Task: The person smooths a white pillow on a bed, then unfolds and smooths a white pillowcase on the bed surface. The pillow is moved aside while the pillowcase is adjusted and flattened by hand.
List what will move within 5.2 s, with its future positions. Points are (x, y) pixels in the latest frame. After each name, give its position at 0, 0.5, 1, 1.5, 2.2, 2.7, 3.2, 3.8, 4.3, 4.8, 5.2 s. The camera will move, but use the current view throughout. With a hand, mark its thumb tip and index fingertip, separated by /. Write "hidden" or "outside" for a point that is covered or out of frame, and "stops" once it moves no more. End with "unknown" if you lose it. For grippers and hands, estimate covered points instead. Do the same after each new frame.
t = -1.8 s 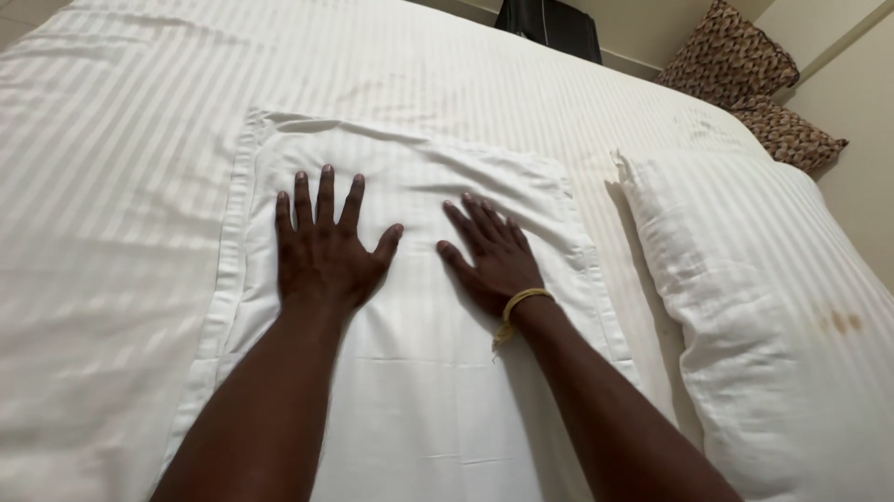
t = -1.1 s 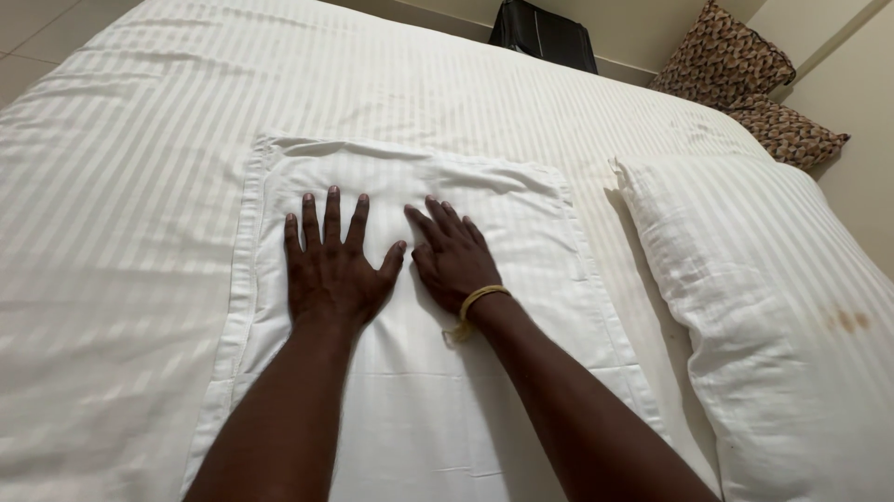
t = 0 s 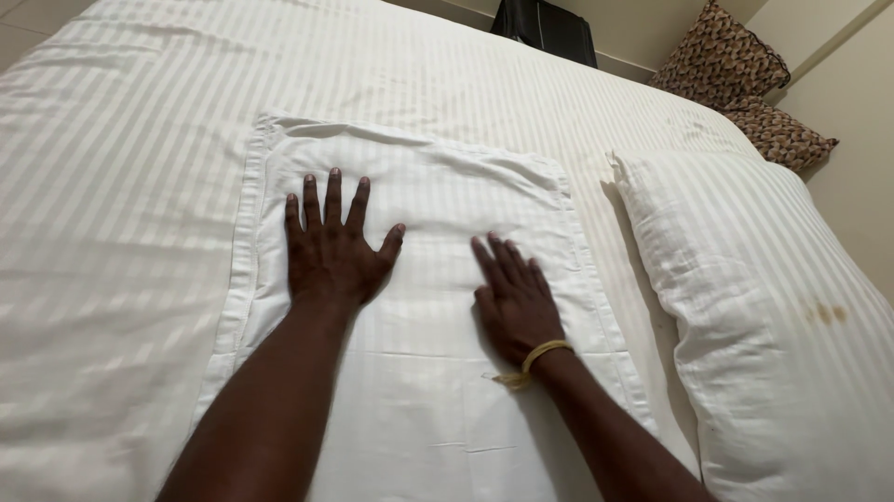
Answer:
white striped pillowcase: (422, 342) (430, 345) (427, 343) (428, 354) (428, 375) (422, 389) (422, 399) (419, 399) (428, 390) (455, 410) (468, 437)
left hand: (402, 227)/(361, 174) (446, 303)/(411, 240) (399, 304)/(359, 241) (355, 332)/(307, 266) (385, 380)/(339, 315) outside/(348, 436) outside outside/(333, 410) (294, 357)/(209, 317) (212, 339)/(222, 309) (188, 383)/(198, 358)
right hand: (479, 294)/(475, 241) (481, 289)/(483, 233) (471, 292)/(494, 240) (484, 326)/(491, 277) (492, 372)/(500, 317) (547, 485)/(554, 398) outside/(523, 459) outside/(553, 427) (613, 369)/(606, 340) (673, 358)/(670, 343) (707, 366)/(705, 345)

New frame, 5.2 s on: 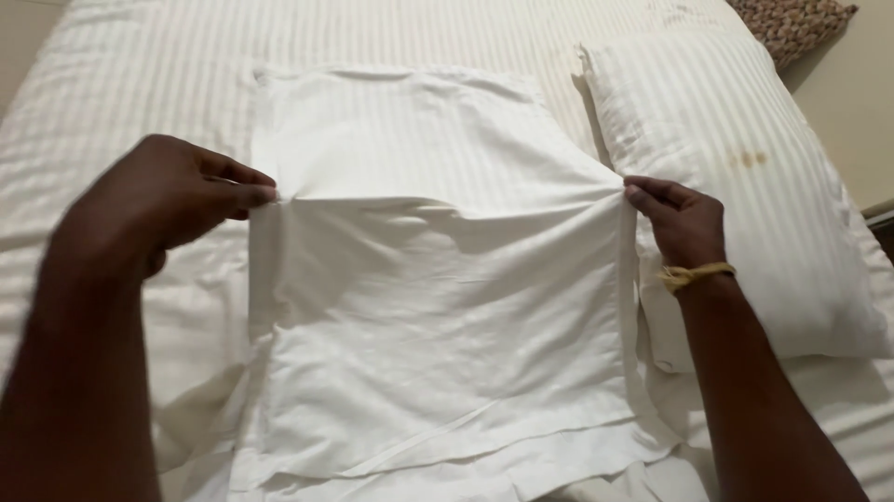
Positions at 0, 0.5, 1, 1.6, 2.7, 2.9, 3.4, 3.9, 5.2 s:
white striped pillowcase: (444, 244) (446, 247) (458, 258) (489, 261) (499, 196) (511, 192) (490, 153) (483, 195) (463, 129)
left hand: (256, 199)/(258, 192) (256, 205)/(240, 192) (268, 182)/(259, 147) (239, 89)/(213, 37) outside outside outside outside (198, 109)/(212, 121)
right hand: (628, 191)/(631, 178) (646, 195)/(642, 182) (691, 180)/(691, 167) (799, 159)/(809, 136) (864, 132)/(879, 138) (884, 131)/(878, 134) (888, 134)/(880, 130) outside (753, 136)/(726, 143)

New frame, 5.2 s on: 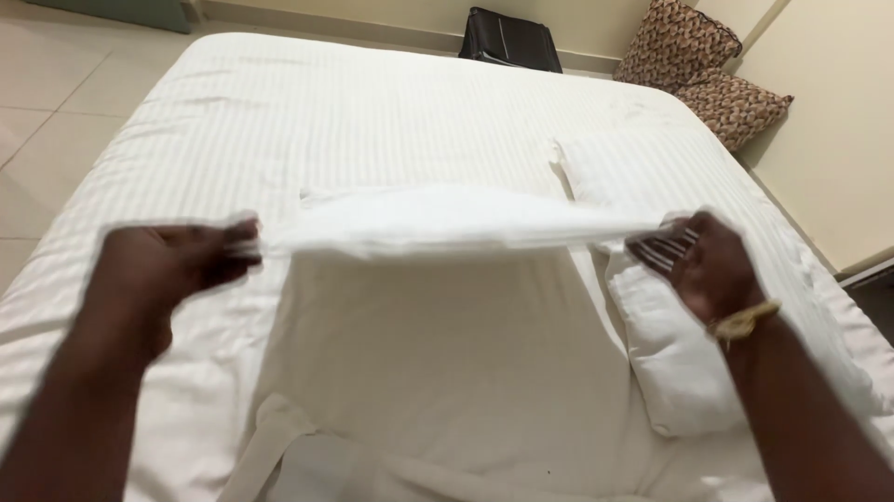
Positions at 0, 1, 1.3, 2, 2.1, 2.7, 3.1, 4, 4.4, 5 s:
white striped pillowcase: (447, 226) (452, 317) (451, 316) (451, 307) (443, 313) (448, 309) (448, 314) (441, 321) (442, 324) (431, 317)
left hand: (232, 227)/(240, 233) (285, 406)/(302, 375) (290, 401)/(305, 365) (395, 358)/(380, 309) (383, 360)/(366, 310) (479, 429)/(439, 336) (460, 398)/(391, 323) (410, 290)/(353, 255) (414, 264)/(377, 229) (429, 268)/(397, 225)
right hand: (692, 217)/(672, 223) (603, 394)/(597, 360) (607, 394)/(601, 361) (480, 360)/(494, 313) (499, 361)/(515, 316) (478, 396)/(474, 346) (477, 395)/(475, 346) (478, 402)/(475, 351) (475, 404)/(474, 355) (471, 406)/(472, 358)

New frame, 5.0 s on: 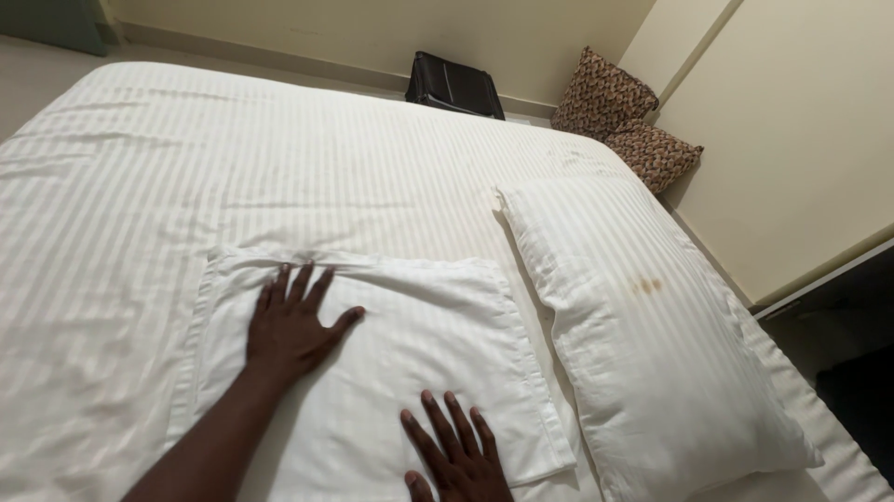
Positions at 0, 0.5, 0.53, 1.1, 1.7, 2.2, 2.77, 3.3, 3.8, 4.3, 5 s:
left hand: (360, 313)/(326, 266) (335, 321)/(290, 271) (334, 320)/(290, 270) (329, 316)/(284, 266) stops
right hand: (408, 471)/(409, 414) (379, 424)/(393, 376) (373, 410)/(387, 365) (372, 330)/(391, 289) (439, 270)/(439, 253) (439, 268)/(447, 247) (418, 287)/(440, 254) (373, 319)/(400, 274) (361, 336)/(378, 287) (401, 330)/(424, 286) (381, 349)/(399, 299)

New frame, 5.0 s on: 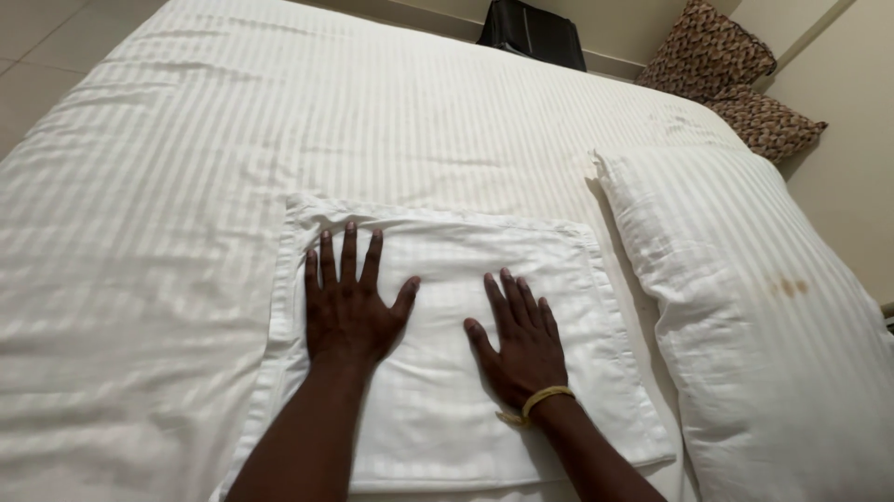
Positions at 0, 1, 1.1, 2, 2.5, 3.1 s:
left hand: (418, 279)/(376, 225) (452, 427)/(404, 330) (450, 452)/(394, 340) (495, 468)/(451, 366) (481, 475)/(403, 354) (471, 486)/(391, 344)
right hand: (469, 325)/(490, 274) (455, 365)/(478, 307) (449, 385)/(464, 323) (488, 441)/(488, 374) (495, 437)/(522, 362) (502, 432)/(520, 360)

